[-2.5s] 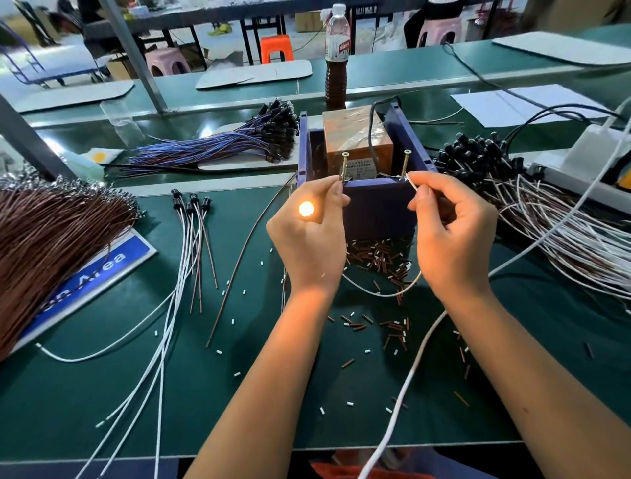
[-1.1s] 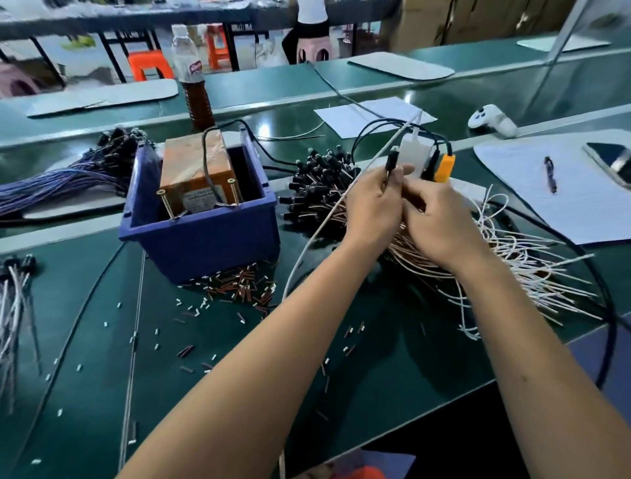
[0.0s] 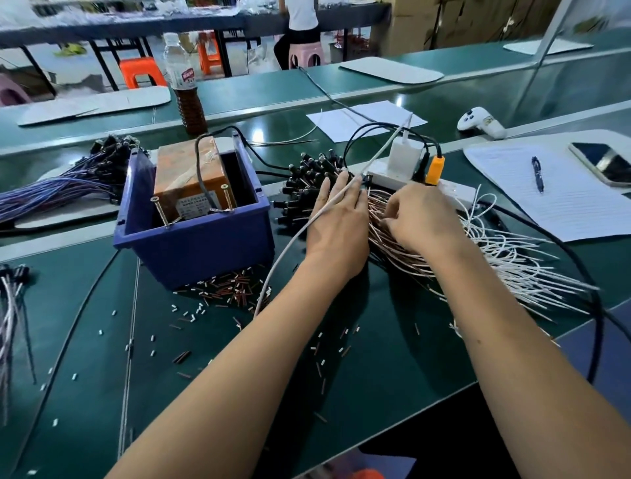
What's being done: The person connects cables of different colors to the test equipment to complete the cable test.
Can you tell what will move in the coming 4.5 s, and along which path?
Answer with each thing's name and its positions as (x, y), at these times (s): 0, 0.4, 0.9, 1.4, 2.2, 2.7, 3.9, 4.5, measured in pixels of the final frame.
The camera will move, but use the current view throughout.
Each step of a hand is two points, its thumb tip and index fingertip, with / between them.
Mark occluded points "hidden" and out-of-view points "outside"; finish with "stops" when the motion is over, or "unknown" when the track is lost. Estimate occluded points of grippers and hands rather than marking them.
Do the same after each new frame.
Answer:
small bulb with white and brown wires: hidden hidden hidden outside outside (122, 230) (229, 264) (228, 258)
left hand: (354, 222)/(365, 179) (313, 237)/(350, 224) (70, 279)/(75, 291) (16, 313)/outside unknown
right hand: (382, 217)/(385, 218) (385, 168)/(375, 163) (77, 272)/(68, 263) (25, 351)/(14, 338) outside (151, 207)/(145, 198) (235, 256)/(234, 259) (269, 244)/(249, 246)

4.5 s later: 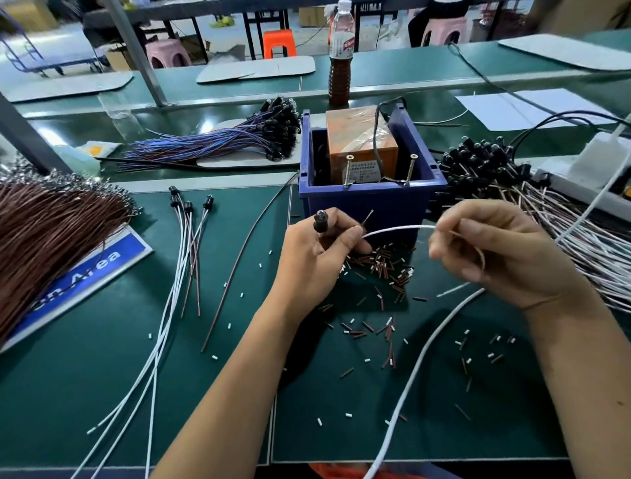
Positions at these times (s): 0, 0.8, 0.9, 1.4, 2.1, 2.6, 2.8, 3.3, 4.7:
small bulb with white and brown wires: (399, 228) (375, 261) (373, 252) (382, 269) (361, 381) (376, 349) (382, 341) (390, 312) (380, 292)
left hand: (357, 231)/(360, 240) (367, 228)/(375, 235) (363, 223)/(372, 229) (364, 226)/(373, 231) (374, 242)/(375, 255) (364, 227)/(374, 238) (363, 223)/(378, 232) (361, 219)/(370, 224) (333, 191)/(339, 194)
right hand: (458, 224)/(435, 221) (376, 263)/(386, 298) (382, 251)/(388, 284) (371, 265)/(390, 285) (389, 231)/(384, 242) (383, 226)/(367, 248) (372, 256)/(366, 245) (419, 208)/(402, 201) (443, 205)/(419, 191)

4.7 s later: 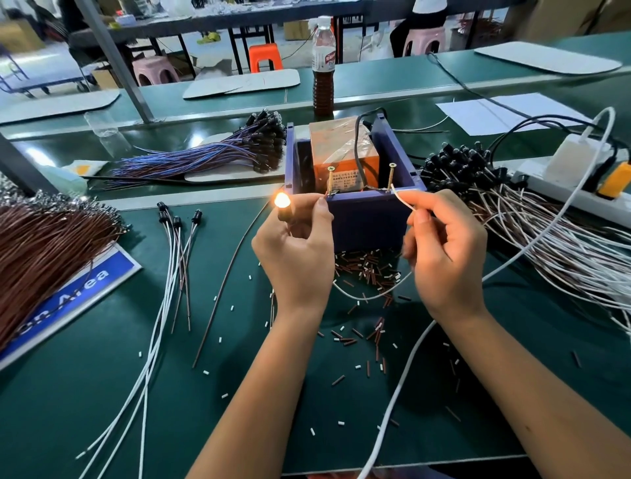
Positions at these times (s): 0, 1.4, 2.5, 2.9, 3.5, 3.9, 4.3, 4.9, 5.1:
small bulb with white and brown wires: (367, 298) (590, 213) hidden hidden hidden hidden hidden hidden hidden
small bulb with white and brown wires: (187, 249) (187, 249) (187, 249) (187, 249) (191, 241) (193, 237) (206, 136) (353, 221) (372, 235)
left hand: (317, 202)/(323, 204) (580, 193)/(623, 202) (503, 221)/(517, 179) (465, 249)/(488, 237) (200, 242)/(199, 240) (185, 223)/(174, 224) (163, 80)/(167, 85) (335, 202)/(331, 220) (350, 254)/(355, 236)
right hand: (424, 211)/(400, 198) (600, 218)/(593, 200) (581, 229)/(584, 247) (597, 183)/(598, 192) (244, 269)/(258, 271) (220, 268)/(234, 271) (219, 144)/(225, 153) (363, 211)/(368, 215) (382, 224)/(385, 228)

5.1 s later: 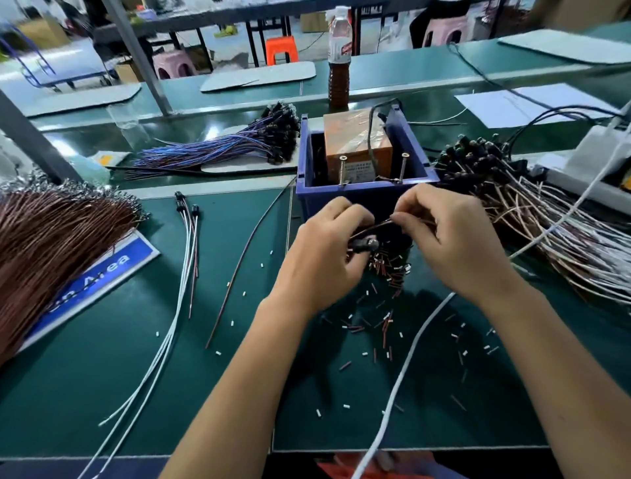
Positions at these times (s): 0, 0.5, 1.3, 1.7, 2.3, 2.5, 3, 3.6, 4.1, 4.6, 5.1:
small bulb with white and brown wires: (383, 225) (387, 239) (393, 236) (365, 325) (336, 370) (337, 371) (364, 368) (373, 305) (371, 307) (371, 305) outside
left hand: (361, 244)/(366, 227) (366, 242)/(367, 241) (352, 219)/(354, 223) (365, 217)/(367, 226) (372, 235)/(378, 247) (365, 233)/(371, 244) (379, 227)/(383, 242) (332, 194)/(333, 191) (329, 193)/(334, 188) (329, 192)/(334, 189) outside
right hand: (394, 215)/(396, 218) (397, 227)/(397, 232) (445, 250)/(419, 232) (383, 256)/(384, 287) (400, 220)/(388, 231) (412, 210)/(410, 222) (386, 229)/(376, 228) (433, 181)/(427, 171) (424, 182)/(414, 174) (427, 184)/(416, 177) outside

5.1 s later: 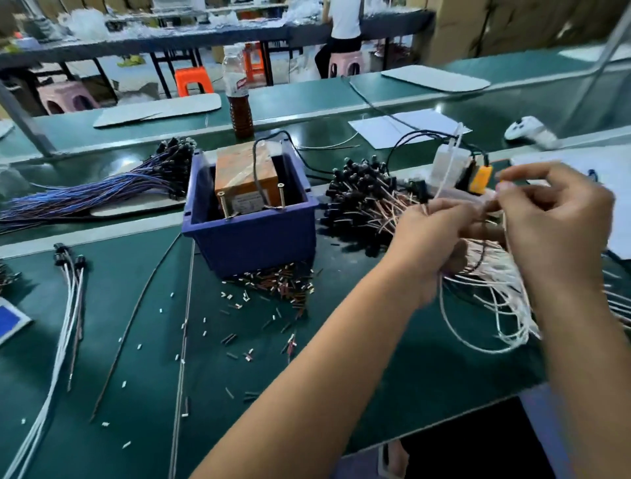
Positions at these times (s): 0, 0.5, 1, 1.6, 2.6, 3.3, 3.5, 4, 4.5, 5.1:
small bulb with white and brown wires: (478, 348) (494, 227) (412, 207) hidden hidden hidden hidden hidden hidden hidden
small bulb with white and brown wires: hidden hidden hidden hidden (43, 325) (76, 270) (73, 203) (250, 245) (271, 275) (286, 269)
left hand: (469, 213)/(480, 220) (433, 197)/(446, 193) (371, 170)/(374, 170) (375, 209)/(365, 167) (77, 293)/(51, 295) outside unknown
right hand: (504, 184)/(499, 176) (574, 192)/(568, 183) (409, 210)/(404, 206) (409, 227)/(415, 225) (129, 333)/(139, 317) (57, 255)/(61, 274) (105, 205)/(102, 226) (258, 229)/(256, 235) (274, 270)/(271, 259) (288, 239)/(286, 245)

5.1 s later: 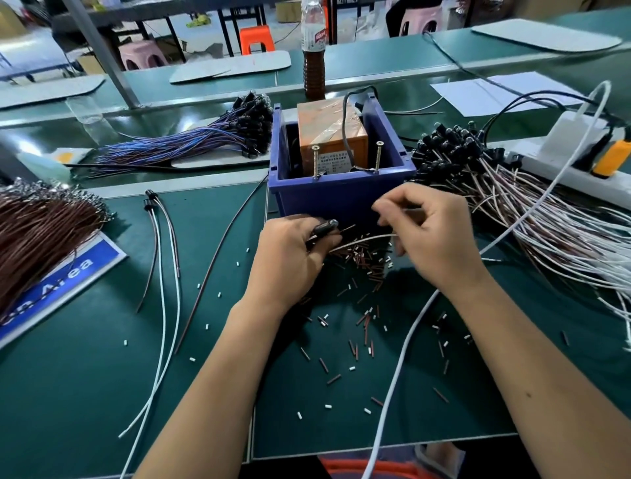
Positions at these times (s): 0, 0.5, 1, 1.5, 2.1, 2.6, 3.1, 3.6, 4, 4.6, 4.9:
small bulb with white and brown wires: (370, 238) (364, 259) (339, 311) (345, 350) (347, 353) (352, 351) (360, 318) (356, 294) (358, 300) stops
left hand: (334, 234)/(331, 233) (321, 219)/(320, 217) (333, 211)/(339, 216) (336, 217)/(348, 225) (337, 216)/(347, 225) (338, 216)/(350, 226) (332, 201)/(334, 199) (294, 181)/(298, 186) (305, 183)/(312, 187) stops
right hand: (378, 206)/(374, 212) (418, 251)/(393, 258) (355, 236)/(347, 274) (363, 213)/(348, 227) (372, 195)/(362, 223) (349, 218)/(333, 216) (383, 187)/(374, 190) (407, 165)/(398, 160) (401, 174)/(388, 170) stops

